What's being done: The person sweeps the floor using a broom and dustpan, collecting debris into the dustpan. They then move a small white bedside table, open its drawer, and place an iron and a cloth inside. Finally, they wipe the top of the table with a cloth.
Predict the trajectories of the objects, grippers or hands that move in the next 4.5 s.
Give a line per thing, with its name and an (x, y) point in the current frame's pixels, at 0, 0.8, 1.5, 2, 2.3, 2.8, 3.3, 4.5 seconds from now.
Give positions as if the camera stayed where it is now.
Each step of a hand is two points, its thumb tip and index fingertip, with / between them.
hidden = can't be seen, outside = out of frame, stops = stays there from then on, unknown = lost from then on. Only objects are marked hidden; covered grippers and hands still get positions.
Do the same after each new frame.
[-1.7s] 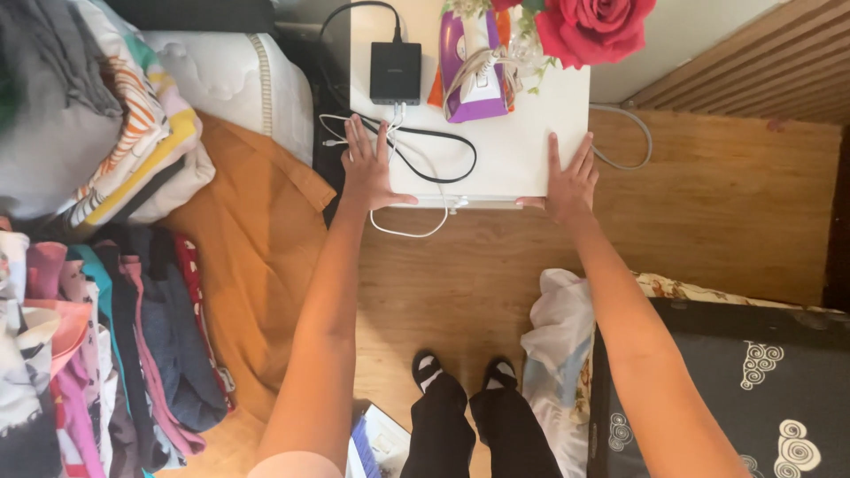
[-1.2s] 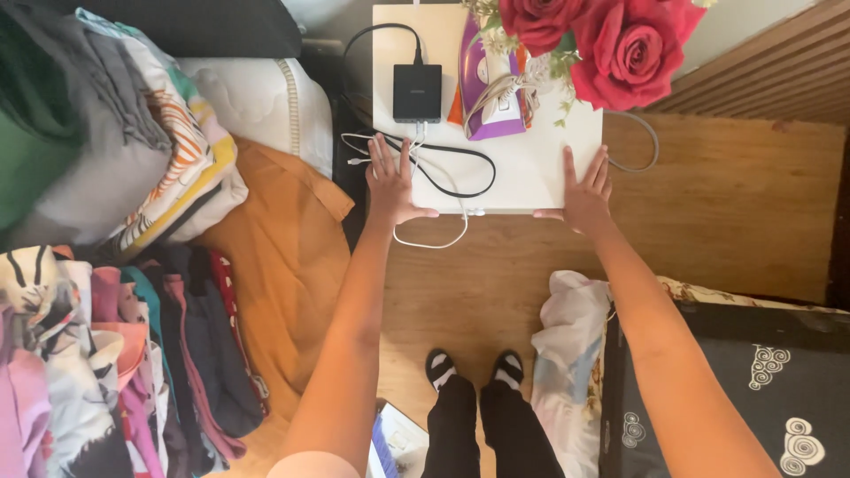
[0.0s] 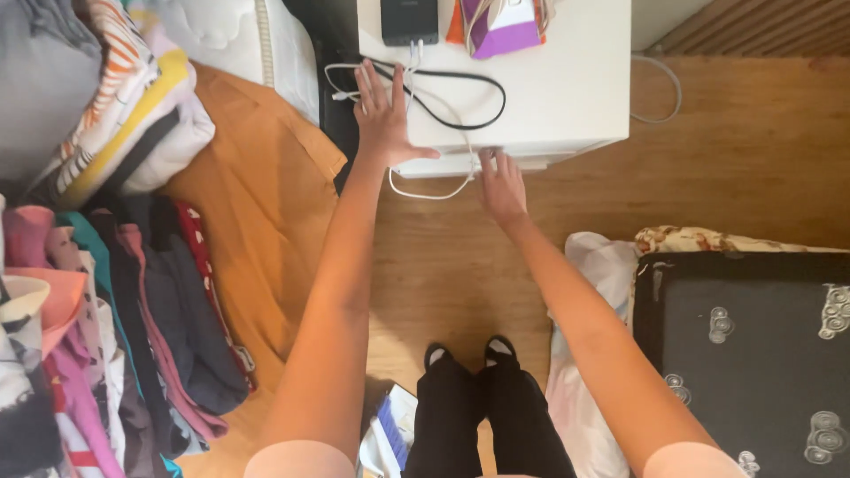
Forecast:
white top drawer: (481, 155) (480, 175) (474, 191) (478, 196) stops
purple and white iron: (502, 24) (502, 24) (502, 24) (502, 24) outside outside (516, 177) (488, 172)
left hand: (436, 156)/(396, 66) (421, 107)/(372, 70) (437, 225)/(444, 187) (420, 155)/(426, 103) (420, 152)/(408, 84) (412, 155)/(410, 85) (428, 214)/(440, 167) (433, 222)/(426, 203)
right hand: (480, 174)/(483, 148) (477, 230)/(470, 215) (479, 260)/(472, 253) (486, 62)/(505, 47) outside outside (552, 193)/(582, 165) (496, 205)/(502, 171)

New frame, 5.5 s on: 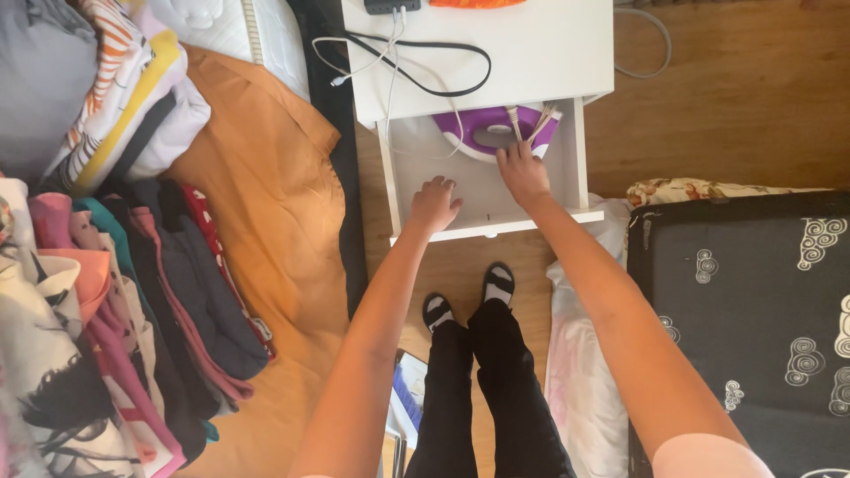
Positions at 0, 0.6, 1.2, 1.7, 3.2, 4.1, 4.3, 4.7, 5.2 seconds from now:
orange patterned cloth: (475, 4) (475, 4) (475, 4) outside (468, 193) (459, 183) stops
left hand: (458, 201)/(451, 185) (437, 194)/(428, 180) (423, 171)/(417, 156) (410, 170)/(409, 159) (432, 191)/(430, 179) (408, 164)/(404, 143) (403, 162)/(399, 144) (458, 256)/(446, 197) (434, 219)/(438, 177)
right hand: (509, 152)/(509, 158) (508, 144)/(508, 146) (508, 50)/(512, 50) outside (495, 188)/(504, 180) (465, 114)/(464, 91) (466, 107)/(481, 64) (482, 194)/(485, 125) (494, 214)/(473, 165)

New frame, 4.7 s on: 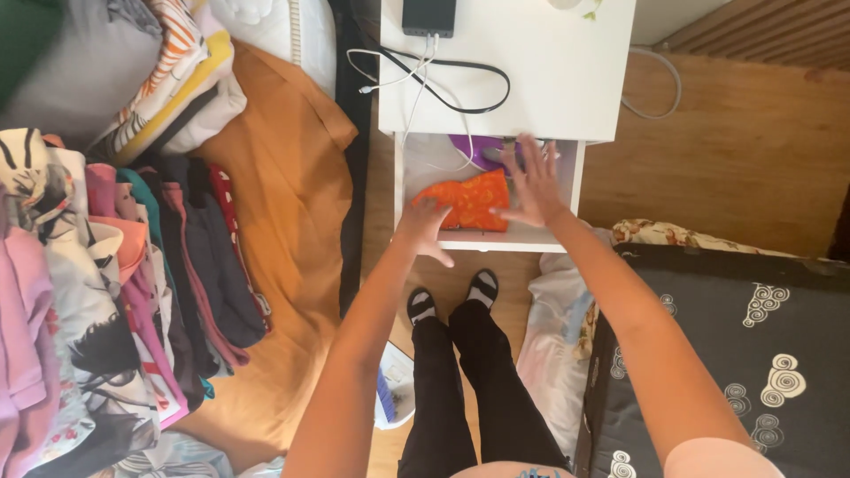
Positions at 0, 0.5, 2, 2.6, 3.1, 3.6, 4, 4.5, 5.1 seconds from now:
white top drawer: (486, 202) (489, 189) (491, 142) hidden hidden hidden hidden hidden hidden
left hand: (450, 267)/(449, 208) (434, 226)/(445, 186) (477, 142)/(456, 119) (452, 84)/(434, 32) (441, 131)/(434, 27) (454, 132)/(438, 38) (457, 132)/(442, 40) (457, 132)/(441, 34) (468, 89)/(452, 35)
right hand: (484, 212)/(499, 148) (493, 232)/(480, 182) (508, 137)/(519, 124) (521, 51)/(524, 7) outside (423, 3)/outside outside outside outside

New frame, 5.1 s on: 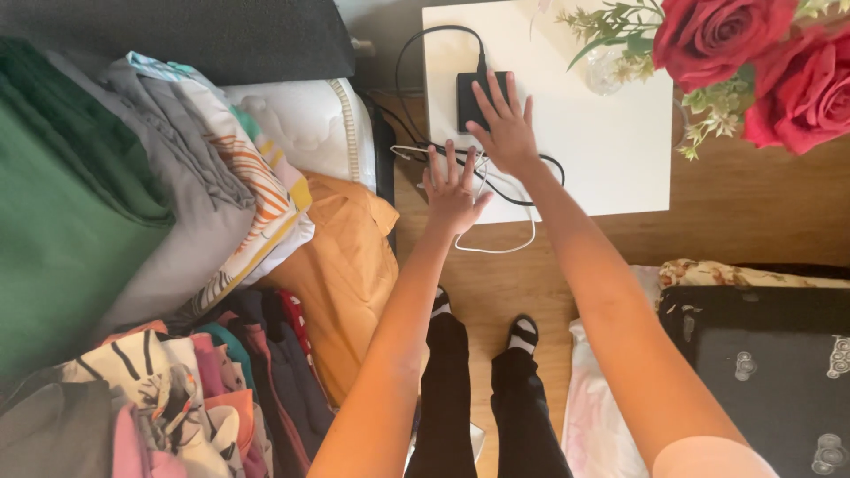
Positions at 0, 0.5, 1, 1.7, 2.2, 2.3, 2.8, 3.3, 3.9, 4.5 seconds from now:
black charging hub with cables: (478, 101) (478, 101) (483, 95) (424, 113) (411, 110) (412, 113) (419, 126) (454, 116) (494, 115) (490, 120)
left hand: (491, 193)/(473, 150) (460, 173)/(457, 141) (516, 121)/(452, 82) (446, 144)/(402, 94) (433, 142)/(389, 84) (433, 145)/(390, 85) (442, 155)/(403, 98) (461, 150)/(436, 93) (502, 146)/(485, 89) (567, 199)/(568, 150)
right hand: (467, 124)/(475, 84) (527, 143)/(537, 115) (526, 162)/(541, 132) (526, 130)/(544, 94) (431, 161)/(427, 128) (458, 172)/(463, 132) (440, 154)/(437, 122) (517, 174)/(546, 140) (576, 237)/(597, 202) (569, 201)/(598, 168)

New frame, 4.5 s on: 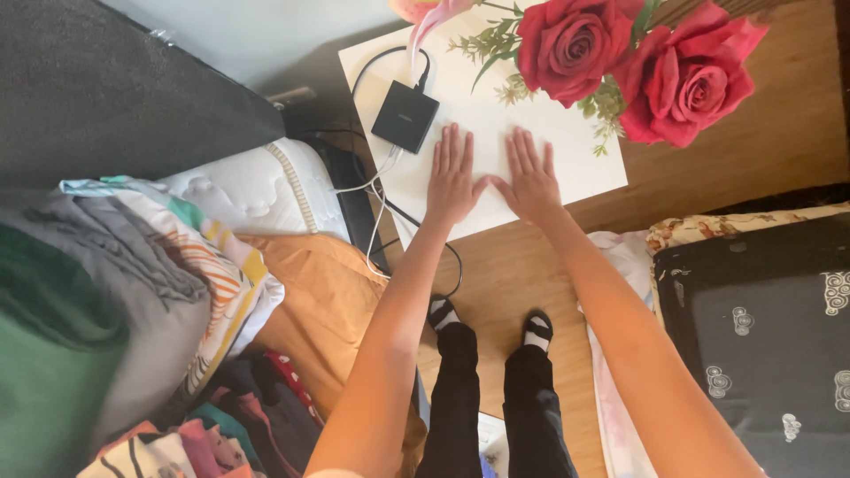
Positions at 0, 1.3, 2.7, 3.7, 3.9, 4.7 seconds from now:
left hand: (489, 178)/(468, 134) (480, 230)/(457, 187) outside/(496, 456) outside outside outside
right hand: (491, 180)/(509, 138) (494, 210)/(500, 173) (569, 455)/(580, 417) outside outside outside

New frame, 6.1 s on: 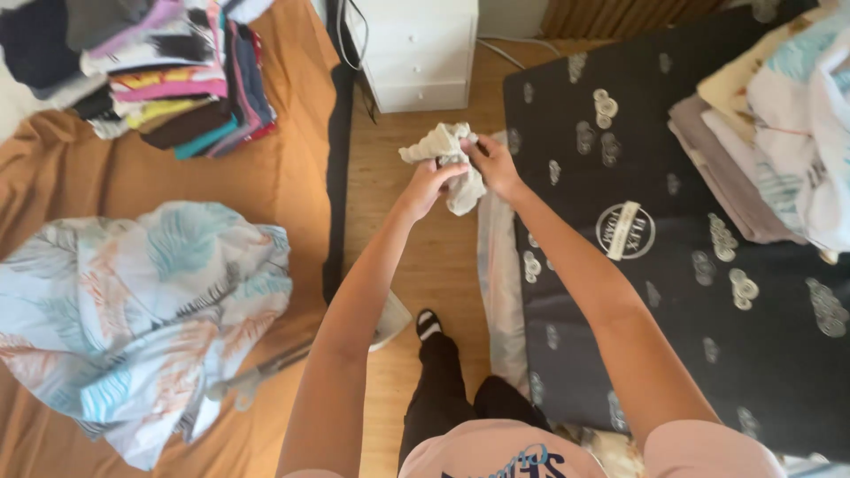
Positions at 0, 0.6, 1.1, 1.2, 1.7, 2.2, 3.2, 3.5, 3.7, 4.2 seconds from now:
white ribbed cloth: (449, 162) (424, 80) (391, 24) (394, 27) (409, 33) outside (438, 35) (441, 11) (430, 7) outside
left hand: (471, 167)/(460, 155) outside outside outside outside outside outside outside outside outside
right hand: (459, 145)/(460, 146) (407, 13)/outside outside outside outside outside outside outside outside outside

